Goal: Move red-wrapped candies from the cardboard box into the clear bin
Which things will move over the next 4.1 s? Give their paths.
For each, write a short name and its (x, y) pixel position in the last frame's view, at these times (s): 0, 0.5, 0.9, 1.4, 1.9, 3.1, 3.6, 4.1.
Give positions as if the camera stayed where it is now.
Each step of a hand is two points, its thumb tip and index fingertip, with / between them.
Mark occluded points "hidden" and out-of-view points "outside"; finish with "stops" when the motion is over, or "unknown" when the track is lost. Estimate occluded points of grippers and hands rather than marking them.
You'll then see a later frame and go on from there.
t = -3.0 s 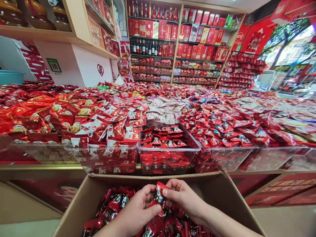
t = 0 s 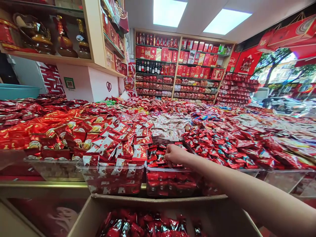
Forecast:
red and black wrapped candy: hidden hidden hidden (168, 229) (171, 222) (176, 144) (171, 152) hidden
red and black wrapped candy: hidden hidden hidden outside outside hidden hidden (154, 230)
right hand: (166, 156)/(167, 160) (171, 230)/(164, 227) unknown

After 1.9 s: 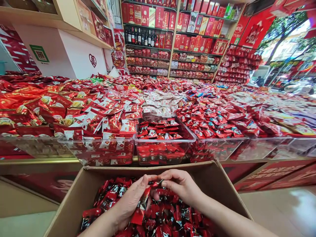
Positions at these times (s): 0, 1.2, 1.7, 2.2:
red and black wrapped candy: (157, 184) (164, 119) (160, 128) hidden
red and black wrapped candy: (141, 207) hidden hidden (141, 191)
right hand: (163, 185)/(163, 184) (166, 121)/(168, 115) (161, 130)/(161, 125) (151, 161)/(155, 162)

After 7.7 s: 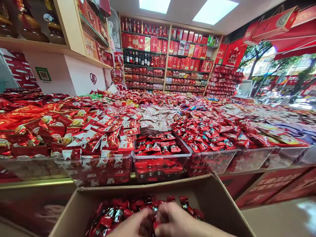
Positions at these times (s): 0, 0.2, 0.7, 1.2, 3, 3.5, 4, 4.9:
red and black wrapped candy: (155, 221) (153, 212) (156, 208) (162, 198) hidden hidden hidden hidden
right hand: (157, 234)/(159, 230) (158, 209)/(163, 207) (162, 202)/(166, 202) (167, 207)/(162, 192) (143, 156)/(142, 156) unknown

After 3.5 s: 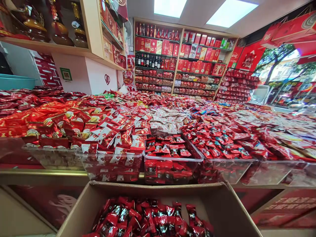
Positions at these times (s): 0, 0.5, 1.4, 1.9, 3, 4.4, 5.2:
red and black wrapped candy: hidden hidden (187, 150) (165, 151) (163, 163) hidden hidden

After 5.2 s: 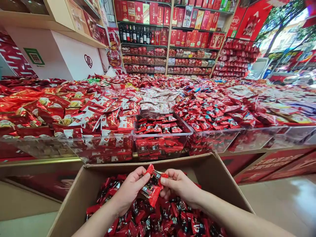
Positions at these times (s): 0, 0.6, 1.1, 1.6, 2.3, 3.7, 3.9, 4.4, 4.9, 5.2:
red and black wrapped candy: (157, 175) (161, 174) (174, 120) (164, 131) hidden hidden hidden hidden hidden hidden
red and black wrapped candy: (151, 192) (154, 201) hidden hidden hidden hidden hidden hidden hidden hidden
left hand: (151, 173)/(151, 179) (153, 180)/(156, 177) (153, 182)/(156, 172) (152, 184)/(156, 174) (152, 185)/(156, 176) (154, 188)/(158, 180) stops
right hand: (161, 181)/(163, 183) (172, 173)/(168, 166) (181, 126)/(178, 122) (167, 135)/(168, 138) (168, 137)/(165, 140) (166, 137)/(163, 141) (165, 138)/(161, 143) (165, 138)/(161, 143) (166, 137)/(165, 139) (166, 130)/(167, 129)

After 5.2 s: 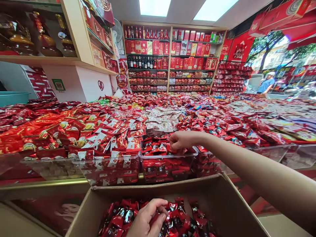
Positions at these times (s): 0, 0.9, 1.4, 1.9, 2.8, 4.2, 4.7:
left hand: (164, 215)/(168, 205) (164, 220)/(169, 210) (163, 221)/(169, 210) (153, 204)/(154, 194) (160, 204)/(158, 194) (164, 159)/(166, 158) (162, 165)/(161, 161)
right hand: (174, 150)/(175, 149) (150, 155)/(149, 156) (149, 157)/(148, 157) (153, 163)/(154, 166) (172, 216)/(166, 211) (180, 147)/(181, 146) (179, 159)/(173, 158)

